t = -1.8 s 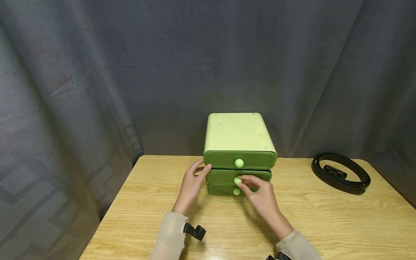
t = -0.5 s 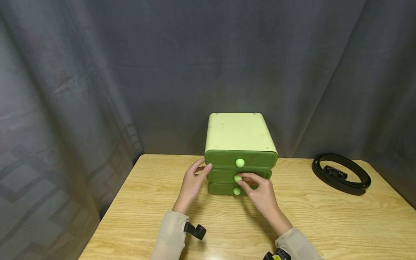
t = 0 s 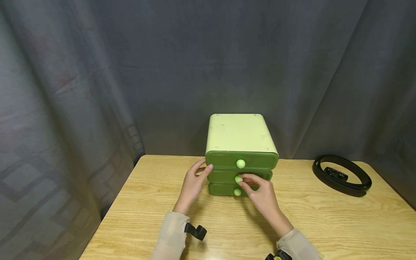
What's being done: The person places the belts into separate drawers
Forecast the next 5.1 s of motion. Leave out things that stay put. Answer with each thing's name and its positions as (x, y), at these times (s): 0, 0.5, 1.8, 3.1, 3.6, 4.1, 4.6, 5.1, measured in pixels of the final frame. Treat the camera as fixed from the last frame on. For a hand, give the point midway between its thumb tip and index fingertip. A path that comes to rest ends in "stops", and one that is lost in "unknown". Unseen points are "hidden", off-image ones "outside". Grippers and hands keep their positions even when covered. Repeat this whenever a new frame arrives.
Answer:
right hand: (241, 182) (242, 182) (243, 183) (247, 186) (248, 190) (247, 190) (244, 193) (243, 195)

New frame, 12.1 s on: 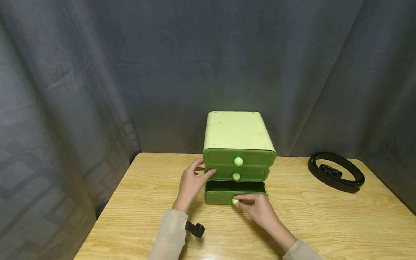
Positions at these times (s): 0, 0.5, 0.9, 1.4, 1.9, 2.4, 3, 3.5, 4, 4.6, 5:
green drawer with round knob: (236, 194) (237, 196) (238, 197) (237, 197) (237, 199) (237, 199) (237, 200) (237, 202) stops
right hand: (237, 204) (238, 209) (238, 211) (236, 213) (237, 215) (238, 217) (237, 220) (238, 222) (238, 224) (238, 228) (237, 229)

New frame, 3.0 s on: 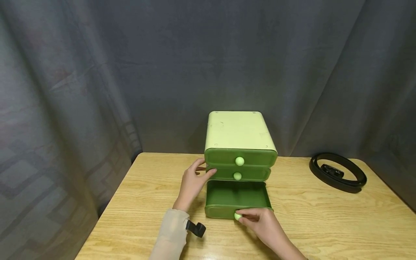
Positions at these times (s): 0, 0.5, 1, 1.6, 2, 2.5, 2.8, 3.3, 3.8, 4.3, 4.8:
right hand: (239, 220) (239, 222) (239, 224) (239, 228) (238, 229) (239, 230) (240, 231) (241, 232) (242, 232) (249, 235) (262, 233)

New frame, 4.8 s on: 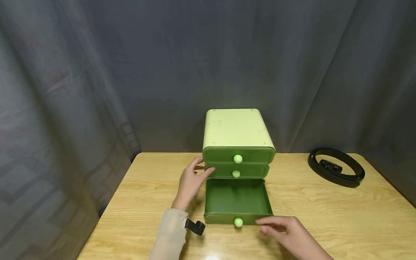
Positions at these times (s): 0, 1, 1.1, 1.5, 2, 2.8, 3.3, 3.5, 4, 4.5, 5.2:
right hand: (261, 230) (285, 212) (287, 212) (294, 210) (300, 205) (302, 200) (302, 197) (304, 195) (308, 192) (307, 189) (305, 186)

